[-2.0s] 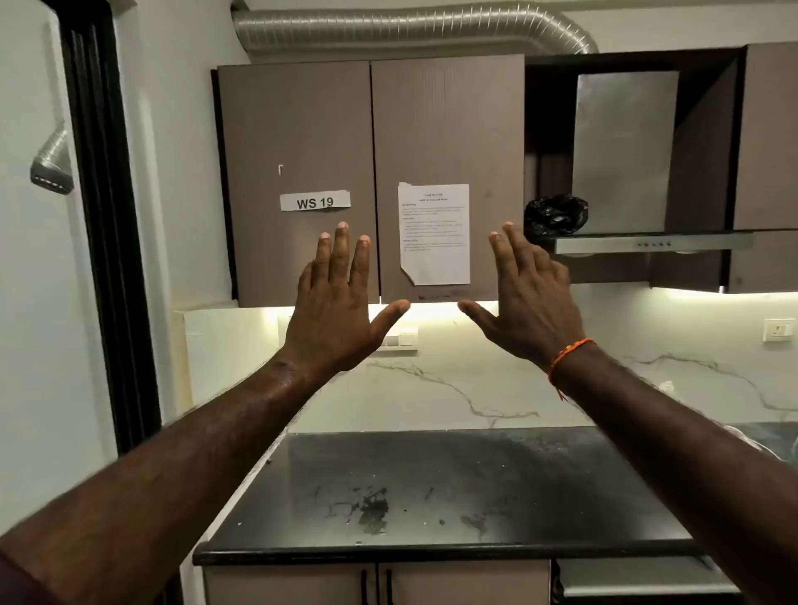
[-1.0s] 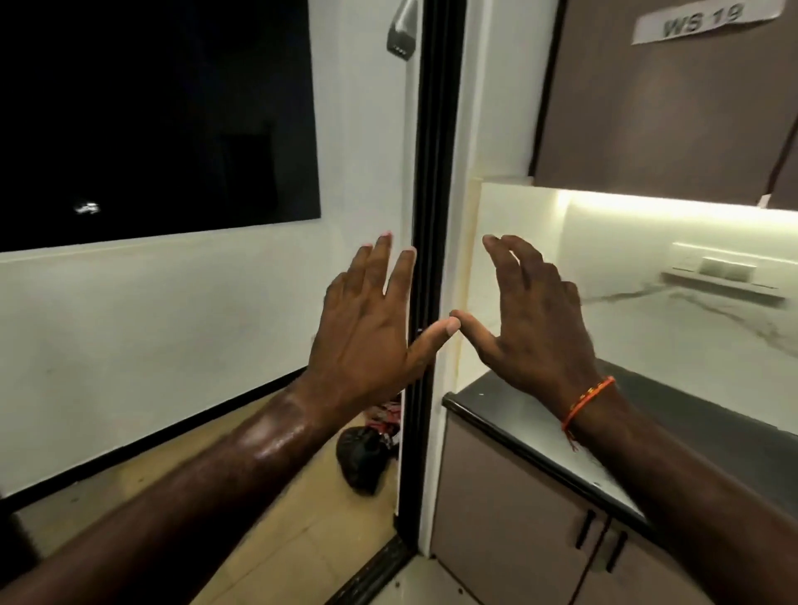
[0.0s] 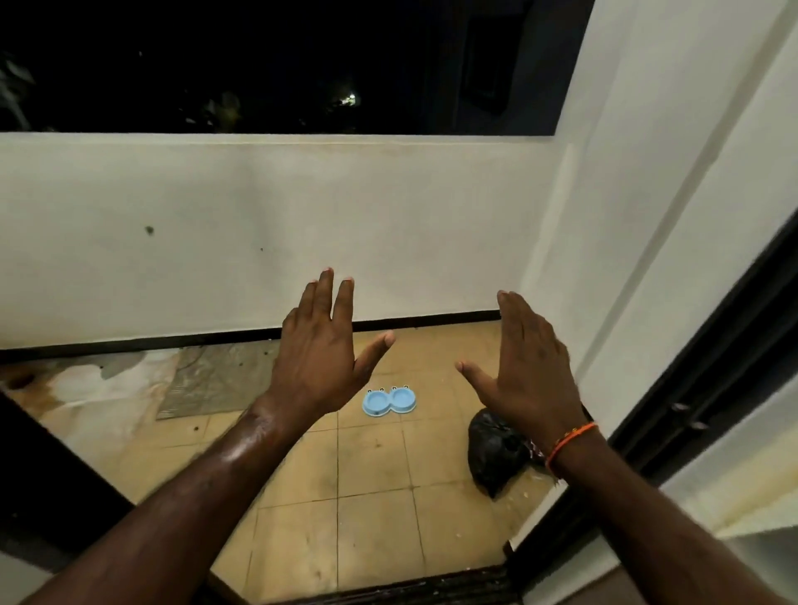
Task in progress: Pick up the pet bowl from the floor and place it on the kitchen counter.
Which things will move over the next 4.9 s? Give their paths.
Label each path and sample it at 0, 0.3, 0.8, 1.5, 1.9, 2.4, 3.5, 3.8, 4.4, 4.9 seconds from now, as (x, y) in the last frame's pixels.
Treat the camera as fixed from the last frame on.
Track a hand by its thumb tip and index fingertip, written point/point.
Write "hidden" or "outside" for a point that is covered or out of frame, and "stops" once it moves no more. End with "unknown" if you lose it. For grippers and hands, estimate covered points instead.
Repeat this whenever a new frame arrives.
light blue frog-shaped double pet bowl: (389, 400) (389, 400) (389, 400) (389, 400) (389, 400) (389, 398) (411, 246) (433, 219) (520, 209) (544, 223)
left hand: (388, 329)/(344, 278) (382, 289)/(343, 253) (373, 278)/(350, 262) (376, 333)/(361, 320) (373, 393)/(362, 377) (382, 408)/(365, 389) (394, 249)/(382, 227) (409, 215)/(411, 186) (488, 208)/(509, 178) (508, 212)/(556, 186)
right hand: (460, 359)/(506, 292) (450, 320)/(475, 270) (405, 293)/(421, 261) (398, 334)/(406, 316) (399, 390)/(406, 374) (402, 406)/(411, 385) (427, 258)/(446, 240) (440, 243)/(460, 219) (505, 228)/(551, 210) (501, 239)/(565, 235)

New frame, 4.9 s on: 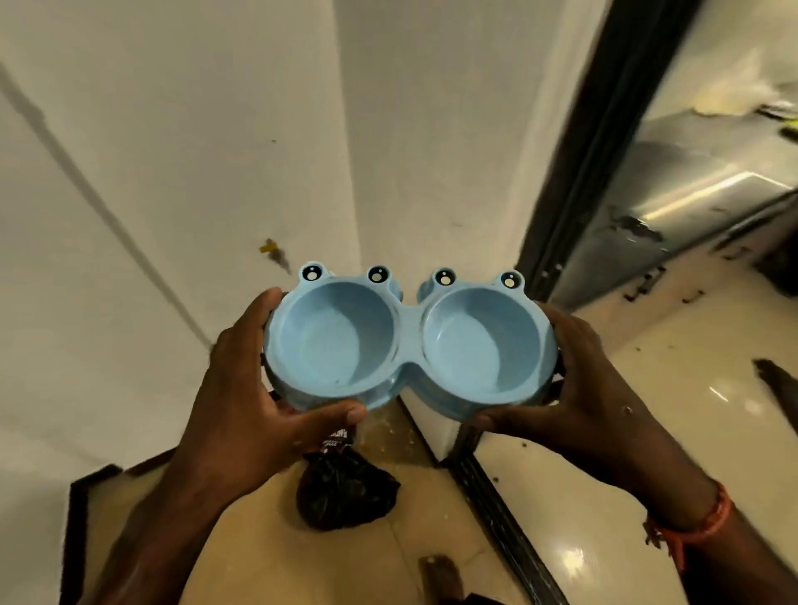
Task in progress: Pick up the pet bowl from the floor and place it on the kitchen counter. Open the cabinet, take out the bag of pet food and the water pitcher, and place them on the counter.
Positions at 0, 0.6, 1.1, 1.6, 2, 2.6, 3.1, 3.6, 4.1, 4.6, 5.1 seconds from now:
light blue frog-shaped double pet bowl: (410, 342) outside outside outside outside outside (764, 116) (720, 151) (745, 133) (745, 133) hidden
left hand: (367, 425)/(316, 296) (672, 532)/(648, 312) outside outside outside outside (722, 168)/(672, 132) (682, 206)/(635, 179) (689, 175)/(627, 161) outside outside
right hand: (480, 436)/(511, 301) outside outside outside outside outside (743, 180)/(739, 139) (706, 201)/(678, 176) (706, 180)/(679, 152) outside outside

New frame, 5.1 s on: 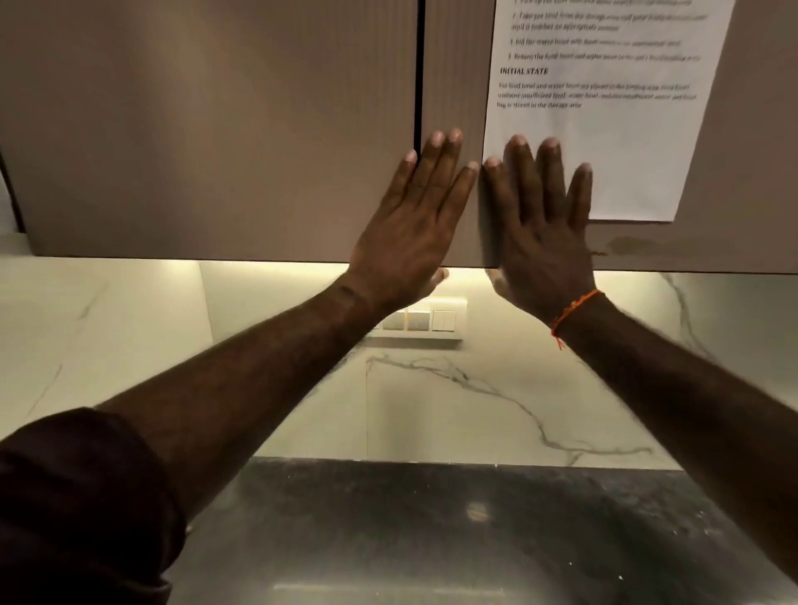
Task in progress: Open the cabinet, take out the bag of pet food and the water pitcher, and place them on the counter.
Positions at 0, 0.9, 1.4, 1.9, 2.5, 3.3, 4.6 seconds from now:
brown cabinet door with paper sheet: (611, 131) outside hidden hidden hidden outside outside
brown cabinet door labelled WS 19: (212, 125) (212, 125) (212, 125) (212, 125) (212, 125) (212, 125) outside
left hand: (451, 259)/(463, 161) (747, 43)/outside unknown
right hand: (495, 243)/(504, 157) (588, 336)/(780, 125) unknown

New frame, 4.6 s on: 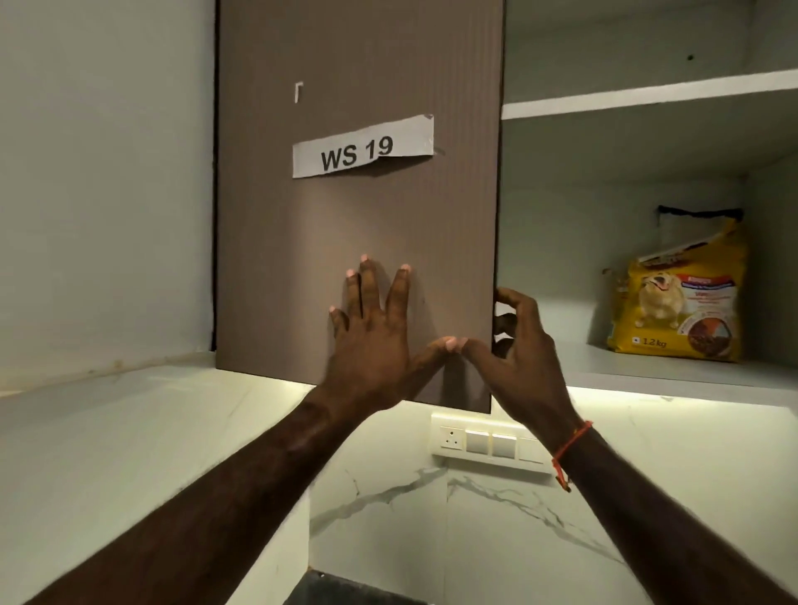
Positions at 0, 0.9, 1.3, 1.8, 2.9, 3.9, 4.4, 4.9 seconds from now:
brown cabinet door labelled WS 19: (359, 193) (141, 167) (26, 142) (18, 133) (303, 266) stops
yellow Pedigree dog food bag: (682, 293) (682, 293) (682, 293) (682, 293) (682, 293) (682, 293) (686, 291) (721, 298)
left hand: (454, 338)/(401, 262) (173, 263)/(77, 82) outside outside (404, 288)/(331, 201) (667, 356)/(629, 277) (673, 342)/(637, 291) (687, 338)/(689, 311)
right hand: (451, 338)/(491, 290) (137, 363)/(159, 243) outside outside (428, 368)/(459, 286) (722, 359)/(782, 303) (698, 352)/(707, 313) (733, 329)/(719, 321)

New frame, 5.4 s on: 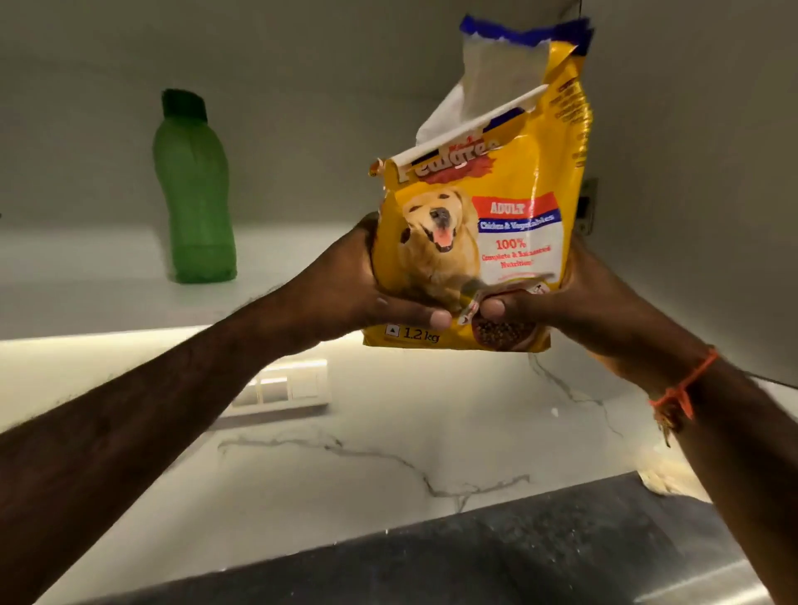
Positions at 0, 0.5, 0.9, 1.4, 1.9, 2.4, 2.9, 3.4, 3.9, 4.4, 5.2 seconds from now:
yellow Pedigree dog food bag: (480, 210) (536, 479) outside outside outside stops
green plastic water bottle: (194, 190) (194, 190) (194, 190) (194, 190) (194, 190) (194, 190) (194, 190) (186, 189) (140, 153) outside outside
left hand: (445, 326)/(427, 228) outside/(467, 503) outside outside (470, 581)/(396, 397) (286, 278)/(212, 126) (183, 276)/(113, 187) (200, 277)/(198, 221) (173, 277)/(124, 201) (2, 588)/outside outside
right hand: (490, 301)/(487, 224) outside/(562, 526) outside outside (482, 533)/(535, 412) (265, 273)/(325, 164) (192, 257)/(244, 183) (191, 260)/(216, 205) (70, 219)/(149, 190) outside outside

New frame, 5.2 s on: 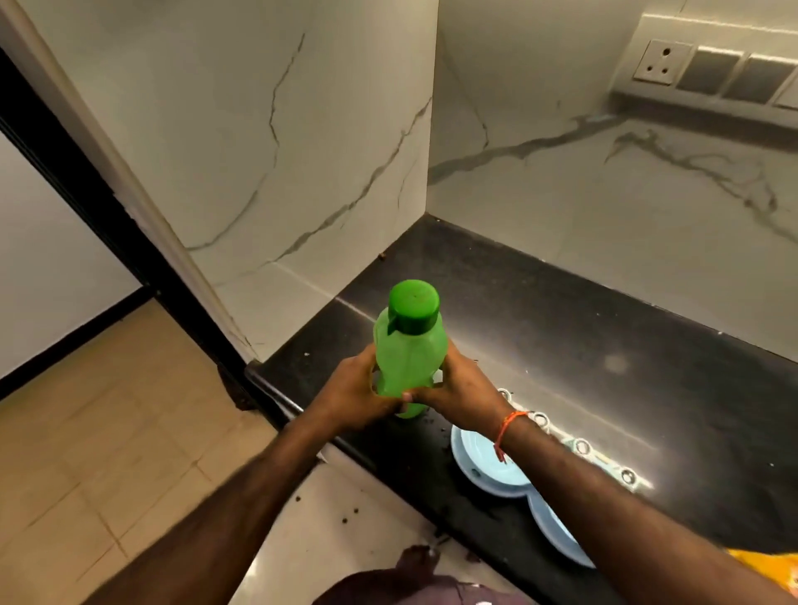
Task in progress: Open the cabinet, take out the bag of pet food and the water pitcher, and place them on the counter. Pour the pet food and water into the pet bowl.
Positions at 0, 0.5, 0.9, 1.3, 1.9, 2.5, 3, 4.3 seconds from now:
yellow Pedigree dog food bag: (767, 569) (767, 569) (767, 569) (767, 569) outside outside outside outside
green plastic water bottle: (410, 349) (410, 347) (425, 367) stops
left hand: (412, 401)/(397, 358) (427, 404)/(372, 312) (535, 422)/(475, 297) (748, 545)/(701, 374) outside outside outside outside
right hand: (404, 398)/(423, 342) (422, 396)/(447, 329) (530, 412)/(585, 342) (722, 494)/outside outside outside (789, 585)/outside (785, 587)/outside

